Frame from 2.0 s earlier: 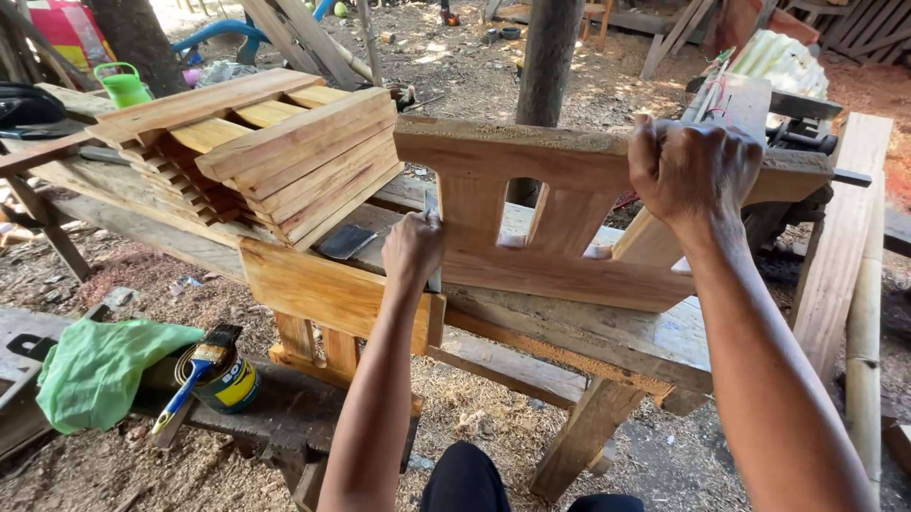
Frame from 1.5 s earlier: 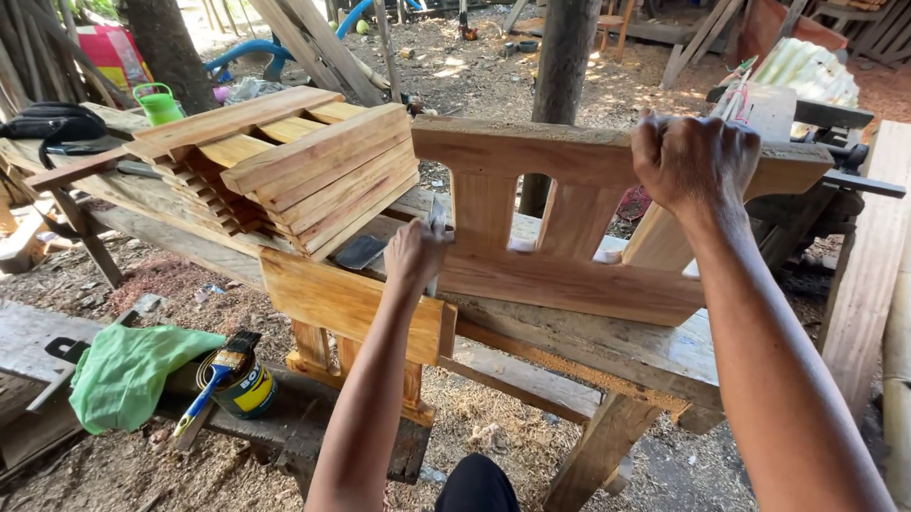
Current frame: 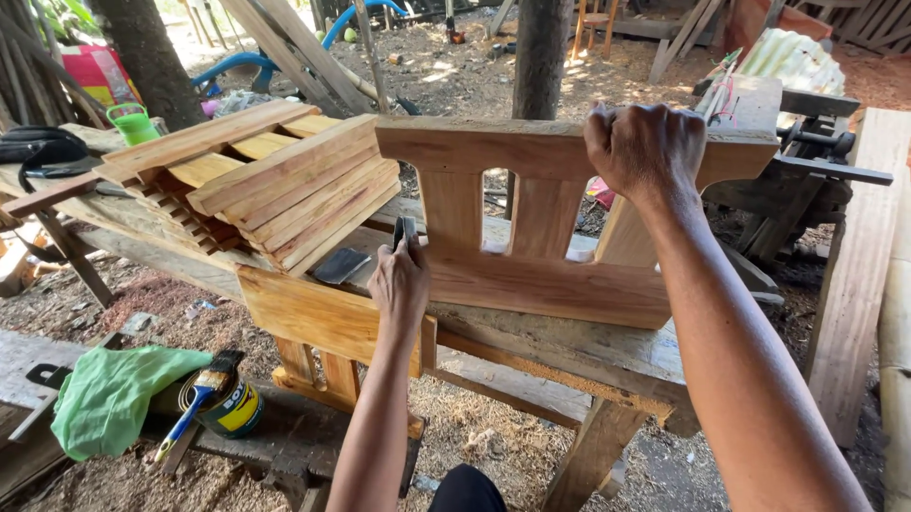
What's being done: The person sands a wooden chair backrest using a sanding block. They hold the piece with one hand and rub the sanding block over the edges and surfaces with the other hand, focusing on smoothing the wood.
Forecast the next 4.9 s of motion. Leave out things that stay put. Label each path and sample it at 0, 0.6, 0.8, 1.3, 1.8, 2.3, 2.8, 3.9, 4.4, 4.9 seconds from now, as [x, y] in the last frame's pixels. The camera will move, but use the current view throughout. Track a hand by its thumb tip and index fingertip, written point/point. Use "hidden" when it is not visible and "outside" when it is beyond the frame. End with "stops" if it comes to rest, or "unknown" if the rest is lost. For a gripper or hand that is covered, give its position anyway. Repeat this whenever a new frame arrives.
folded gray sandpaper: [404, 239] [405, 245] [415, 251] [397, 250] [438, 273] [375, 183] [498, 32] [486, 42] stops
left hand: [411, 240]/[407, 249] [417, 243]/[413, 252] [412, 254]/[416, 274] [413, 254]/[407, 245] [442, 277]/[436, 263] [362, 177]/[346, 148] [489, 42]/[486, 69] [488, 43]/[465, 97] stops
right hand: [596, 106]/[623, 157] [601, 110]/[627, 156] [603, 109]/[630, 162] [598, 112]/[624, 163] [594, 114]/[620, 163] [593, 114]/[618, 164] [591, 113]/[611, 144] [433, 207]/[484, 169] [469, 286]/[490, 243] [557, 279]/[576, 244]

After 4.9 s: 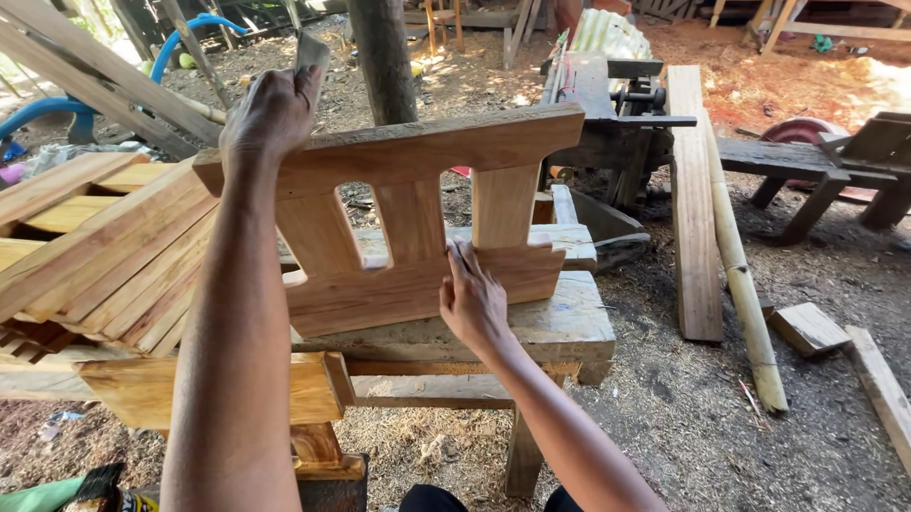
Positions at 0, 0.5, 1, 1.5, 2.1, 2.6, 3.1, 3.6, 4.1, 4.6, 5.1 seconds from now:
slatted wooden chair backrest: [411, 223] [413, 224] [412, 226] [412, 226] [420, 222] [410, 222] [412, 225] [415, 252] [423, 293] [410, 244] [405, 257]
folded gray sandpaper: [310, 58] [310, 59] [312, 64] [312, 64] [313, 57] [314, 56] [303, 49] [227, 61] [197, 171] [226, 59] [205, 68]
left hand: [312, 65]/[304, 123] [313, 60]/[301, 116] [311, 62]/[302, 112] [313, 67]/[301, 126] [313, 65]/[296, 118] [309, 63]/[303, 118] [306, 63]/[295, 102] [246, 84]/[246, 93] [194, 202]/[202, 176] [239, 80]/[256, 107] [219, 104]/[245, 128]
right hand: [448, 280]/[457, 242] [465, 291]/[462, 247] [522, 269]/[539, 233] [523, 273]/[539, 238] [477, 244]/[520, 204] [452, 168]/[481, 106] [458, 180]/[499, 118] [585, 237]/[576, 256] [570, 268]/[546, 284] [415, 306]/[420, 255] [424, 364]/[427, 312]

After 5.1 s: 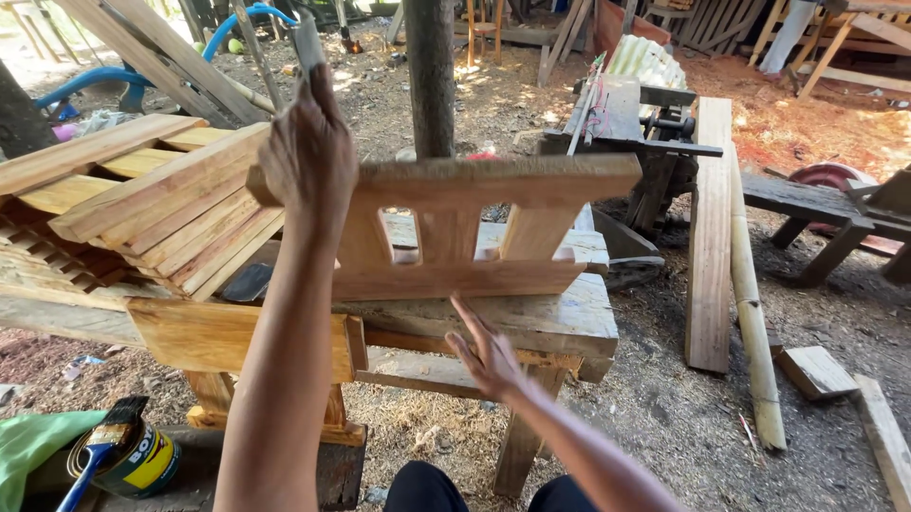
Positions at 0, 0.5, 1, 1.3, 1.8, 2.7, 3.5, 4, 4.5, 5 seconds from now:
slatted wooden chair backrest: [447, 233] [451, 332] [477, 311] [480, 301] [500, 296] [491, 286] stops
folded gray sandpaper: [309, 51] [299, 315] [393, 345] [367, 321] [335, 324] [443, 336] [470, 335] [588, 309] [500, 328] [552, 317]
left hand: [318, 81]/[329, 105] [301, 329]/[322, 341] [394, 359]/[396, 337] [356, 335]/[378, 351] [334, 326]/[323, 295] [471, 355]/[478, 326] [491, 354]/[506, 331] [609, 327]/[629, 302] [521, 350]/[539, 330] [570, 339]/[590, 313]
right hand: [449, 335]/[455, 292] [536, 368]/[509, 322] [530, 361]/[517, 359] [522, 354]/[519, 355] [563, 339]/[552, 346] [652, 297]/[621, 278] [669, 304]/[643, 282] [684, 309]/[639, 286] [676, 305]/[646, 286] [671, 304]/[643, 289]

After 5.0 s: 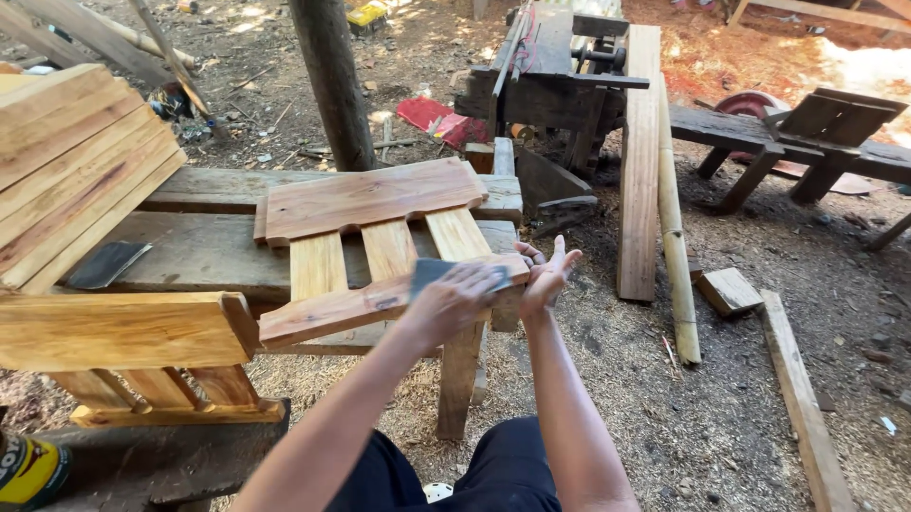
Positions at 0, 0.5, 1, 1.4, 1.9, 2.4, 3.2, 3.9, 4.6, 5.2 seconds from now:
folded gray sandpaper: [455, 279] [369, 300] [367, 301] [323, 319] [226, 334] [233, 326] [404, 296] [490, 269] [247, 304] [243, 303]
left hand: [477, 300]/[496, 271] [399, 307]/[407, 283] [380, 310]/[415, 278] [348, 315]/[370, 287] [272, 321]/[271, 301] [275, 316]/[277, 294] [421, 309]/[447, 282] [521, 282]/[526, 264] [253, 312]/[258, 329] [243, 313]/[249, 304]
right hand: [583, 253]/[559, 238] [567, 249]/[548, 241] [571, 252]/[558, 239] [568, 248]/[550, 239] [566, 245]/[547, 239] [567, 246]/[547, 241] [574, 254]/[555, 240] [565, 251]/[553, 240] [434, 229]/[468, 243] [416, 252]/[463, 227]

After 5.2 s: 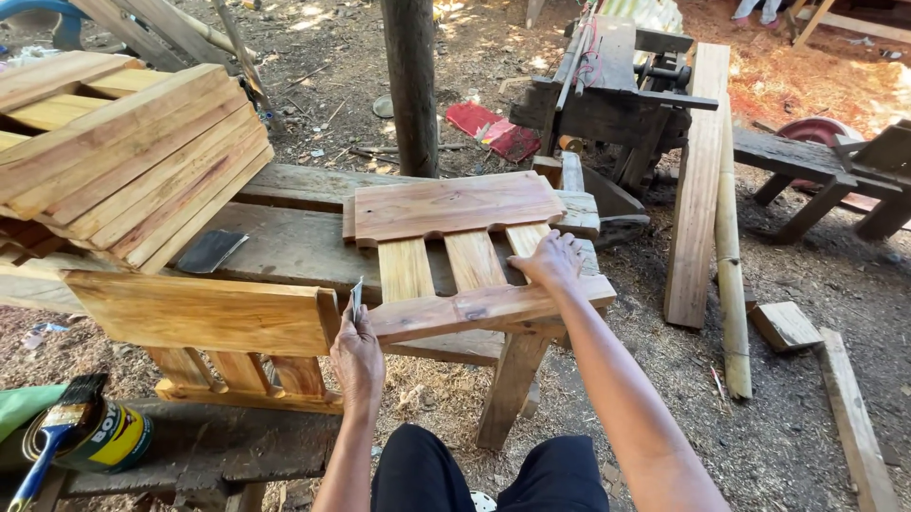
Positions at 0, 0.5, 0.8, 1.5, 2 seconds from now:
slatted wooden chair backrest: [473, 255] [457, 228] [442, 225] [456, 234] [467, 254]
folded gray sandpaper: [356, 303] [357, 325] [364, 336] [354, 326] [347, 309]
left hand: [359, 313]/[358, 304] [368, 339]/[371, 327] [370, 344]/[366, 327] [363, 341]/[360, 325] [351, 324]/[354, 316]
right hand: [506, 265]/[551, 243] [504, 240]/[563, 184] [498, 233]/[540, 170] [502, 249]/[519, 216] [510, 266]/[524, 244]

